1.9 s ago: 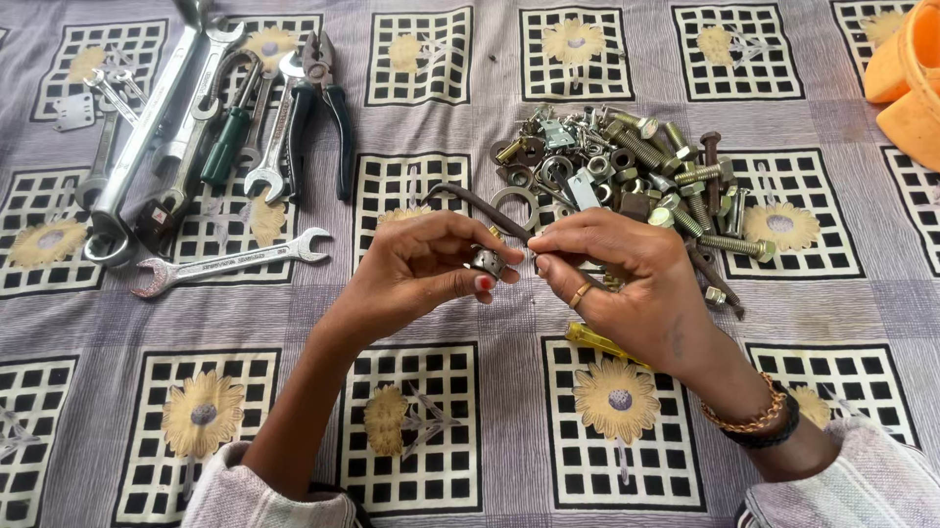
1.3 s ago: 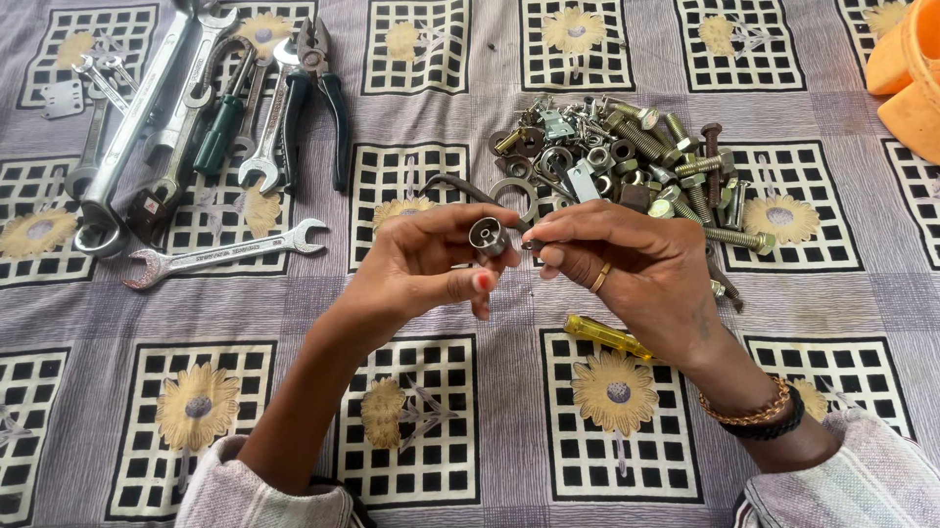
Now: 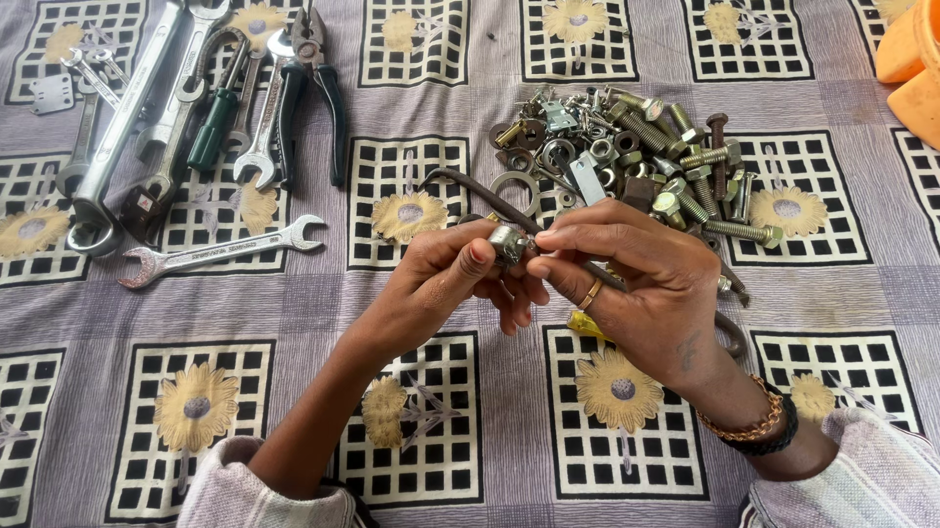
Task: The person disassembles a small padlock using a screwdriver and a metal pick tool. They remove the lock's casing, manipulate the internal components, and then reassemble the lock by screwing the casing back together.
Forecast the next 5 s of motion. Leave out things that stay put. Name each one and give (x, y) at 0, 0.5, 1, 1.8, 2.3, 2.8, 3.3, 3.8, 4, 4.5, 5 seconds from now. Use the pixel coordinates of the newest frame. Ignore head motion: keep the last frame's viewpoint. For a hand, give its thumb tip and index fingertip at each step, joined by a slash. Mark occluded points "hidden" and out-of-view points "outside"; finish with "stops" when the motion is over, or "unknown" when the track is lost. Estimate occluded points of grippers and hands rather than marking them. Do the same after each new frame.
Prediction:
small round metal lock body: (508, 243) (514, 257) (514, 258) (521, 266) (524, 256) (532, 252) (534, 266) (536, 264) (531, 262) (531, 252) (531, 249)
left hand: (482, 244)/(529, 267) (506, 276)/(530, 241) (505, 268)/(528, 236) (504, 266)/(541, 241) (511, 263)/(542, 234) (513, 270)/(532, 234) (523, 286)/(537, 255) (524, 279)/(529, 255) (522, 277)/(526, 256) (514, 262)/(522, 244) (514, 266)/(521, 245)
right hand: (543, 272)/(544, 244) (538, 283)/(526, 242) (535, 286)/(525, 251) (535, 301)/(522, 245) (539, 281)/(530, 247) (565, 269)/(554, 226) (567, 271)/(557, 246) (551, 279)/(544, 247) (550, 280)/(543, 253) (544, 266)/(538, 237) (546, 265)/(547, 242)

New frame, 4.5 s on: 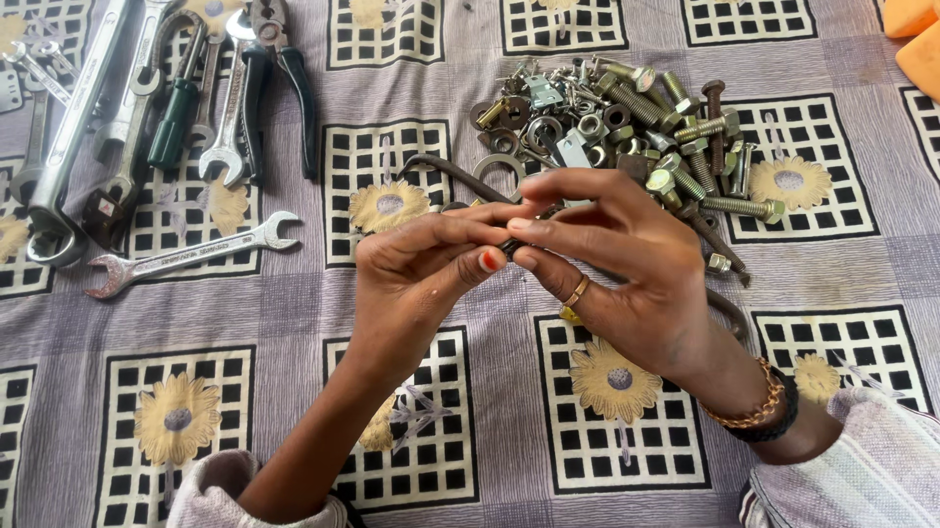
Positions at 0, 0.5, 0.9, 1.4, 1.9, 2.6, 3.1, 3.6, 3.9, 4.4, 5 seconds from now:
small round metal lock body: (511, 246) (511, 243) (511, 248) (518, 267) (517, 267) (472, 236) (478, 242) (480, 246) (490, 250) (523, 298) (516, 279)
left hand: (493, 258)/(501, 238) (494, 263)/(500, 240) (500, 262)/(502, 245) (502, 284)/(505, 271) (504, 284)/(505, 256) (461, 250)/(462, 213) (461, 253)/(468, 215) (463, 253)/(472, 217) (474, 261)/(482, 223) (504, 302)/(514, 264) (492, 283)/(504, 254)
right hand: (525, 261)/(517, 231) (527, 259)/(527, 235) (528, 262)/(531, 242) (540, 262)/(519, 194) (548, 262)/(510, 209) (522, 296)/(516, 284) (526, 295)/(513, 278) (524, 306)/(520, 284) (512, 299)/(529, 292) (569, 293)/(556, 268) (546, 274)/(533, 248)

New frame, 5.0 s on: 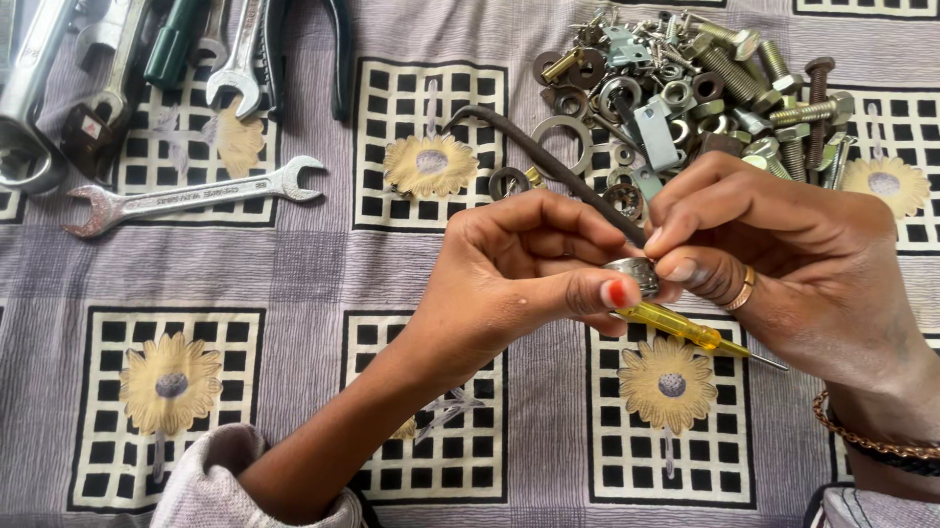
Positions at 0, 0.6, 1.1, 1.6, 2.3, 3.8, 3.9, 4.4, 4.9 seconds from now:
small round metal lock body: (632, 277) (616, 256) (609, 243) (610, 259) (622, 270) (624, 275) (631, 278) (624, 270) (629, 270)
left hand: (609, 282)/(611, 242) (590, 258)/(592, 232) (590, 245)/(585, 228) (588, 265)/(595, 226) (601, 286)/(603, 245) (613, 298)/(599, 251) (616, 292)/(613, 245) (621, 291)/(608, 238) (613, 280)/(612, 242)
right hand: (676, 278)/(657, 243) (659, 266)/(643, 232) (659, 283)/(632, 233) (642, 277)/(636, 223) (652, 305)/(650, 257) (617, 312)/(648, 243) (619, 304)/(650, 244) (610, 303)/(648, 239) (607, 292)/(651, 237)

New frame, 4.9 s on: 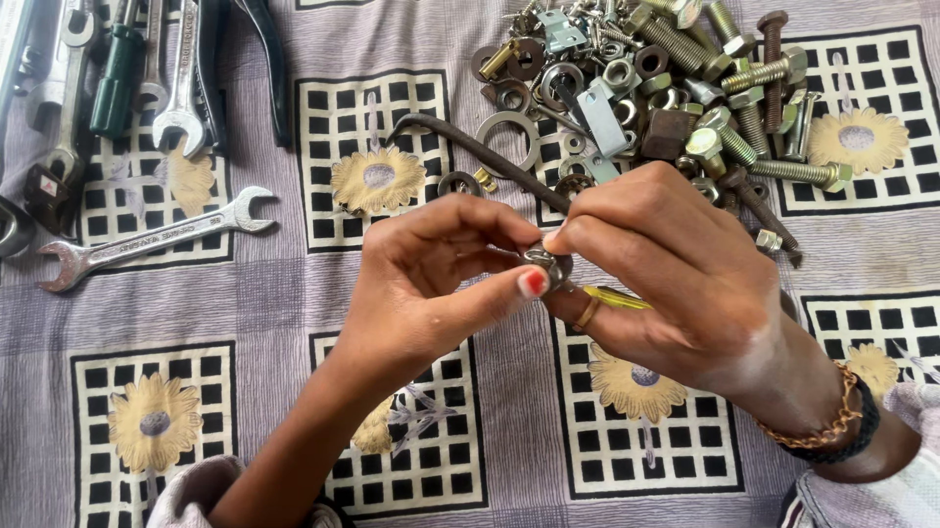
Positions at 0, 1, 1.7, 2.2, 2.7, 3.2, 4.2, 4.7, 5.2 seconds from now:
small round metal lock body: (545, 267) (539, 264) (537, 264) (513, 264) (532, 256) (528, 252) (536, 261) (481, 194) (491, 219)
yellow-handled screwdriver: (617, 298) (617, 298) (617, 298) (617, 298) (617, 298) (617, 298) (617, 298) (624, 304) (659, 247)
left hand: (530, 279)/(531, 238) (546, 272)/(494, 175) (520, 271)/(498, 138) (553, 293)/(506, 191) (538, 283)/(521, 177) (554, 270)/(512, 176) (555, 271)/(483, 188) (496, 217)/(491, 179) (501, 236)/(498, 208)
right hand: (527, 291)/(556, 233) (532, 280)/(548, 234) (521, 276)/(539, 228) (531, 287)/(532, 235) (522, 302)/(546, 222) (524, 287)/(545, 230) (516, 301)/(542, 229) (596, 340)/(580, 268) (719, 260)/(669, 226)

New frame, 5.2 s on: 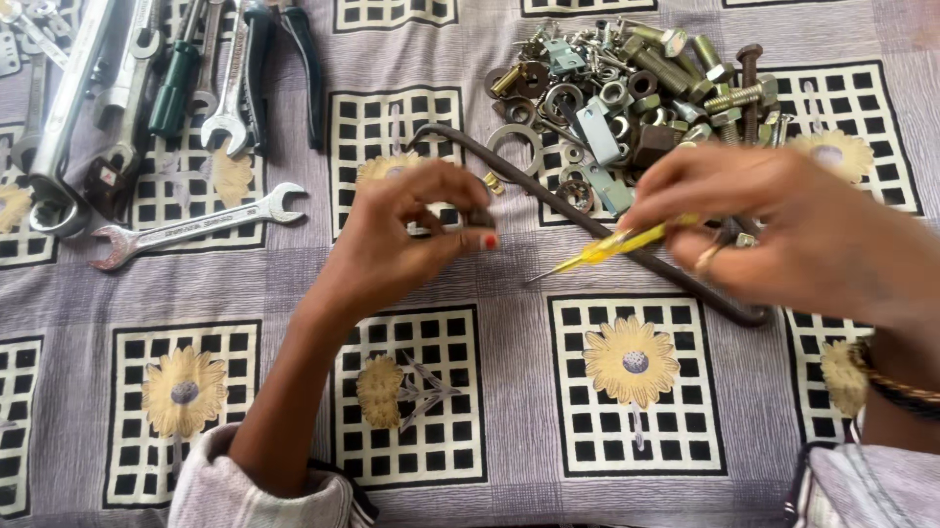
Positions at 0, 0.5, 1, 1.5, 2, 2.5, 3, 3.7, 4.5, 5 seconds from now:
small round metal lock body: (477, 221) (475, 246) (472, 248) (472, 248) (472, 249) stops
yellow-handled screwdriver: (617, 245) (606, 290) (555, 274) (548, 273) (547, 274) (545, 277) (561, 285) (568, 290) (551, 276) (549, 279)
left hand: (485, 235)/(484, 213) (481, 277)/(489, 230) (474, 265)/(484, 240) (473, 263)/(486, 240) (477, 266)/(488, 242) (472, 260)/(489, 243) (473, 263)/(491, 243) (474, 271)/(489, 246) stops
right hand: (664, 253)/(624, 228) (580, 311)/(568, 278) (569, 305)/(551, 268) (569, 305)/(548, 268) (567, 305)/(547, 268) (565, 309)/(547, 271) (557, 307)/(551, 278) (554, 318)/(564, 289) (566, 306)/(565, 283) (554, 307)/(561, 284)

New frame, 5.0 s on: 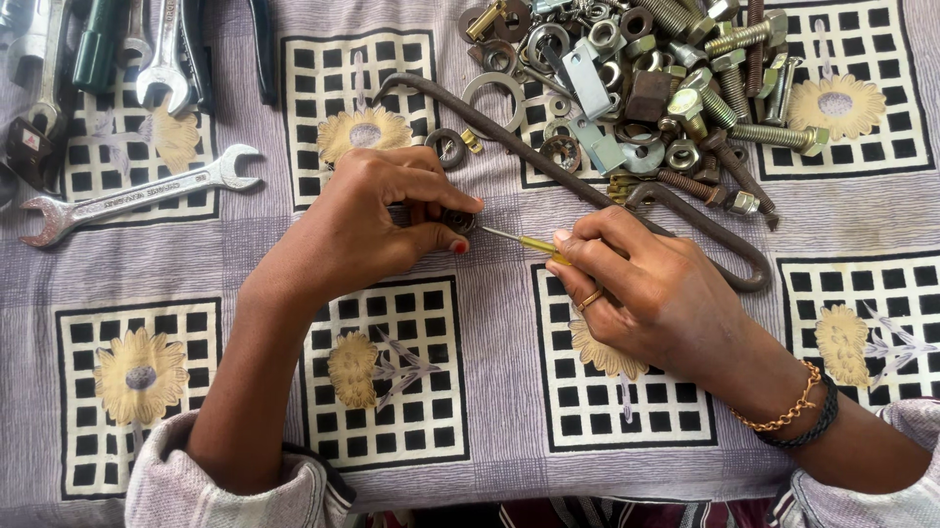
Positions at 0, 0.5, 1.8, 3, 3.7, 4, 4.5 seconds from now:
yellow-handled screwdriver: (549, 248) (547, 248) (563, 270) (564, 259) (564, 250) stops
right hand: (555, 279)/(563, 253) (556, 283)/(561, 253) (530, 282)/(550, 247) (544, 287)/(565, 249) (561, 281)/(573, 239) (560, 271)/(576, 236) (560, 284)/(579, 241)

